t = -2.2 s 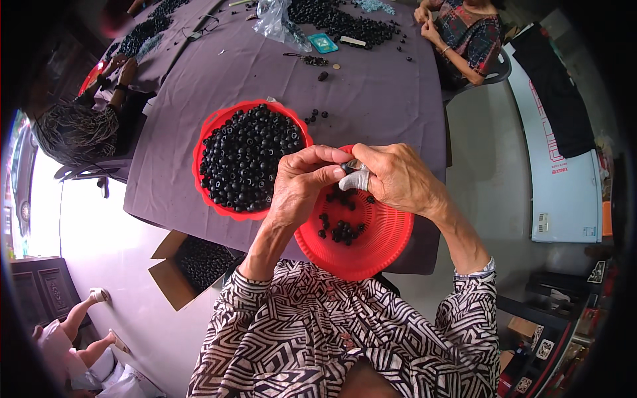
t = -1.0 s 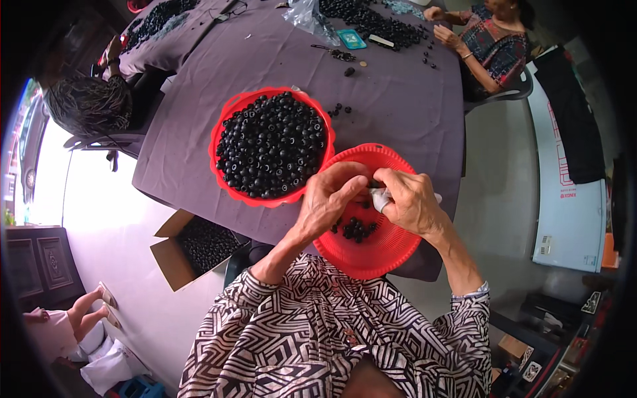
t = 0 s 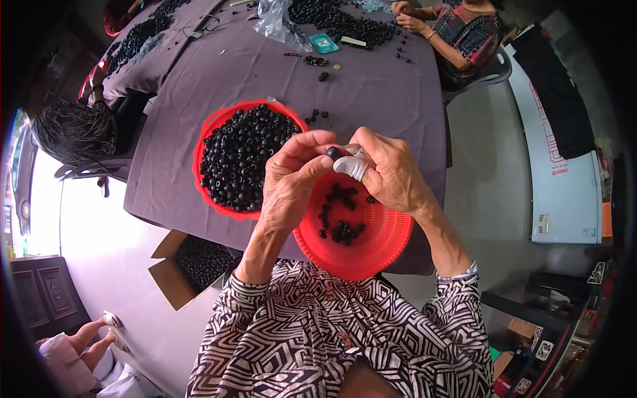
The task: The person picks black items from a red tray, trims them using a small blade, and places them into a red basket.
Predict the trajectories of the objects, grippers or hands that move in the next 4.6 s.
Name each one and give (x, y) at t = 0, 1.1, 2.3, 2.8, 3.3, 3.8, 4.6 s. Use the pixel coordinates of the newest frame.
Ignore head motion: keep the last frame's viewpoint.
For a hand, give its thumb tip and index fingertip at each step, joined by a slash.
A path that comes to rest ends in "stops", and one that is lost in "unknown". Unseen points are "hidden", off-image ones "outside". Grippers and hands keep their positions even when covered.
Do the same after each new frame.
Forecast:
small knife with white handle: (357, 152) (361, 162) (357, 168) (369, 173) (358, 196) (359, 198) (359, 159)
small black bead: (332, 153) (345, 166) (348, 170) (349, 167) hidden hidden hidden
left hand: (328, 158)/(330, 139) (343, 173)/(349, 155) (343, 171)/(350, 159) (341, 169)/(346, 154) (349, 182)/(350, 174) (272, 154)/(273, 144) (334, 175)/(330, 162)
right hand: (337, 161)/(358, 151) (356, 172)/(371, 164) (351, 178)/(368, 167) (354, 181)/(367, 167) (364, 194)/(359, 183) (354, 203)/(358, 191) (351, 165)/(356, 155)

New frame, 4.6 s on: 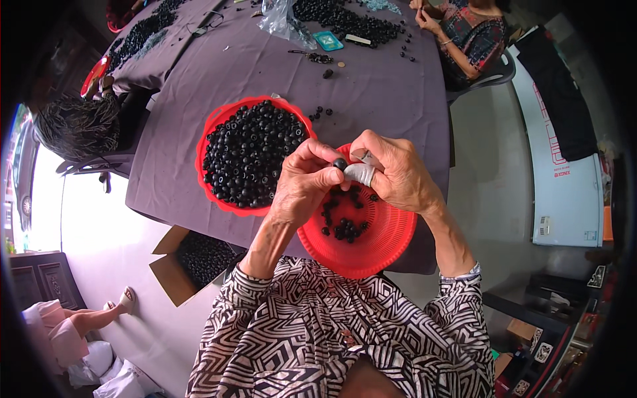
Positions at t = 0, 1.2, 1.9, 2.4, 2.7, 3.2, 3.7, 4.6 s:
small knife with white handle: (363, 156) (360, 162) (365, 172) (363, 186) (360, 188) (353, 188) (354, 152) (359, 150)
small black bead: hidden hidden hidden hidden hidden hidden (320, 147) (337, 148)
left hand: (338, 172)/(334, 159) (342, 162)/(345, 152) (341, 165)/(346, 158) (308, 162)/(307, 155) (283, 153)/(277, 146) (293, 140)/(281, 144) (310, 146)/(313, 144) (329, 148)/(331, 140)
right hand: (355, 162)/(360, 153) (353, 172)/(372, 162) (353, 182)/(373, 169) (360, 189)/(365, 175) (355, 195)/(363, 183) (350, 194)/(356, 184) (337, 161)/(351, 153) (351, 153)/(348, 142)

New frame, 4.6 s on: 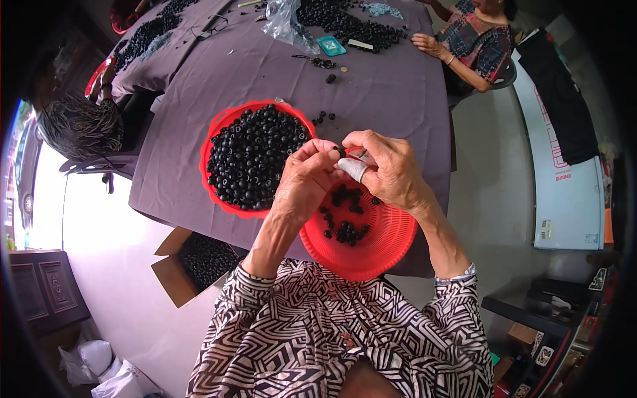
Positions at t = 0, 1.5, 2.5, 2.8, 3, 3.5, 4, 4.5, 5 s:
small knife with white handle: (361, 154) (359, 162) (374, 174) (363, 190) (362, 200) (363, 192) (364, 157) (367, 161) (364, 163)
small black bead: (339, 152) (348, 164) (353, 171) (360, 183) hidden hidden hidden hidden hidden
small black bead: hidden hidden hidden hidden hidden (294, 154) (345, 161) (350, 166) (351, 167)
left hand: (332, 152)/(333, 145) (338, 160)/(343, 150) (346, 168)/(351, 160) (352, 181)/(352, 178) (320, 184)/(319, 180) (294, 163)/(291, 154) (336, 161)/(346, 147) (343, 164)/(349, 152) (341, 165)/(349, 152)
right hand: (353, 157)/(350, 146) (351, 172)/(369, 165) (354, 181)/(369, 167) (366, 189)/(362, 179) (362, 203)/(364, 190) (354, 196)/(360, 188) (344, 172)/(372, 156) (353, 175)/(376, 161) (354, 175)/(374, 163)

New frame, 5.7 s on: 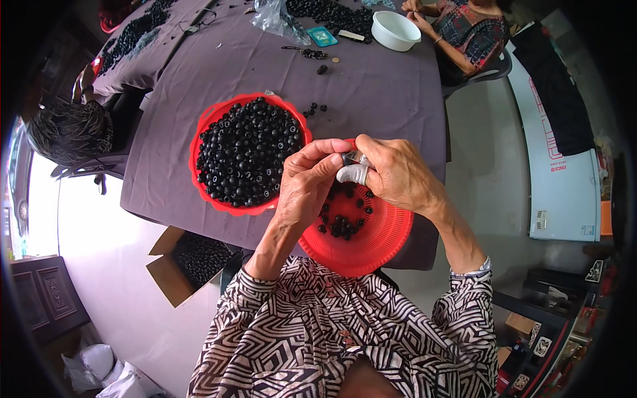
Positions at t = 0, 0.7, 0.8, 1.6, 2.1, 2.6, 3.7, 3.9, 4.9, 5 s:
small knife with white handle: (358, 158) (357, 166) (359, 166) (361, 196) (356, 188) (360, 154) (362, 162) (359, 164) (357, 200) (356, 197)
small black bead: hidden hidden hidden hidden (266, 165) (341, 156) (352, 163) (351, 164) hidden hidden
left hand: (337, 157)/(345, 145) (343, 161)/(350, 151) (343, 161)/(350, 150) (288, 175)/(289, 166) (270, 166)/(269, 157) (336, 163)/(339, 144) (343, 159)/(352, 151) (343, 162)/(352, 153) (287, 152)/(283, 144) (288, 147)/(281, 140)
right hand: (350, 166)/(368, 157) (350, 172)/(368, 163) (353, 173)/(370, 164) (356, 200)/(365, 190) (347, 195)/(354, 183) (346, 168)/(363, 154) (354, 172)/(371, 163) (353, 172)/(370, 165) (353, 207)/(359, 194) (353, 205)/(358, 192)

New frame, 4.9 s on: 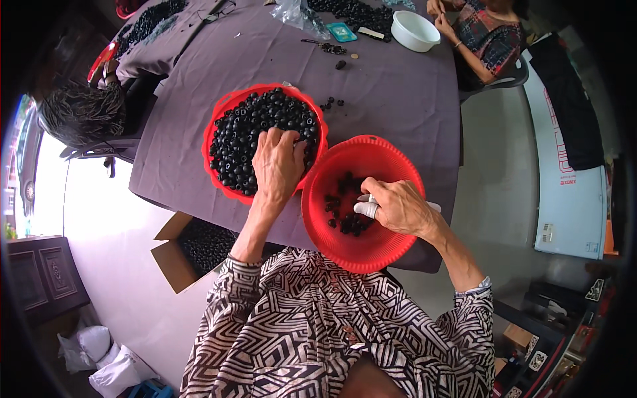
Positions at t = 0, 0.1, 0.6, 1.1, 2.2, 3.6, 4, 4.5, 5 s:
small knife with white handle: (368, 198) (368, 195) (369, 182) (364, 157) (373, 153) (369, 162) (375, 169) (368, 193) (369, 157)
small black bead: hidden hidden hidden (351, 150) (361, 156) (364, 158) (368, 161) hidden hidden
left hand: (302, 145)/(298, 137) (303, 140)/(297, 133) (302, 134)/(302, 125) (339, 147)/(342, 146) (350, 154)/(360, 141) (351, 154)/(361, 148) (356, 158)/(360, 154) (274, 154)/(268, 143) (296, 136)/(306, 127)
right hand: (364, 205)/(371, 192) (364, 202)/(370, 190) (361, 190)/(366, 179) (368, 159)/(360, 142) (356, 168)/(383, 155) (361, 168)/(380, 160) (372, 169)/(377, 157) (362, 204)/(368, 186) (357, 167)/(368, 160)

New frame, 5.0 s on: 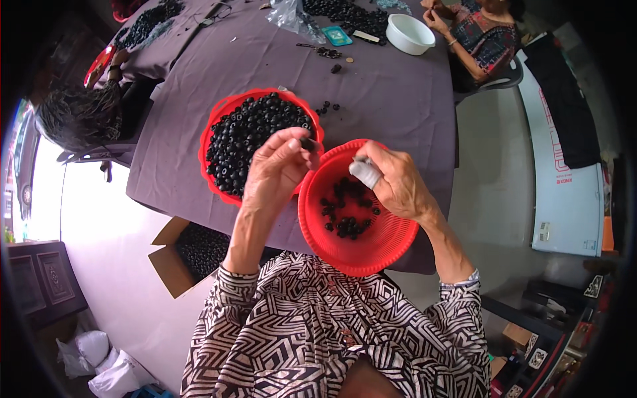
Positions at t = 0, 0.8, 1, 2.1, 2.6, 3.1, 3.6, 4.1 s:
small knife with white handle: (363, 160) (372, 153) (372, 154) (370, 161) (375, 168) (364, 184) (365, 194) (357, 179)
small black bead: (308, 144) (357, 156) (359, 158) (363, 162) (362, 160) hidden hidden hidden
left hand: (291, 141)/(301, 132) (349, 158)/(356, 144) (352, 160)/(359, 146) (356, 162)/(363, 150) (354, 161)/(361, 148) (356, 169)/(356, 168) (257, 151)/(250, 143) (255, 145)/(251, 138)
right hand: (352, 170)/(362, 163) (360, 164)/(380, 152) (360, 166)/(382, 154) (366, 168)/(381, 160) (365, 174)/(382, 165) (371, 181)/(372, 175) (363, 199)/(367, 189) (356, 185)/(360, 181)

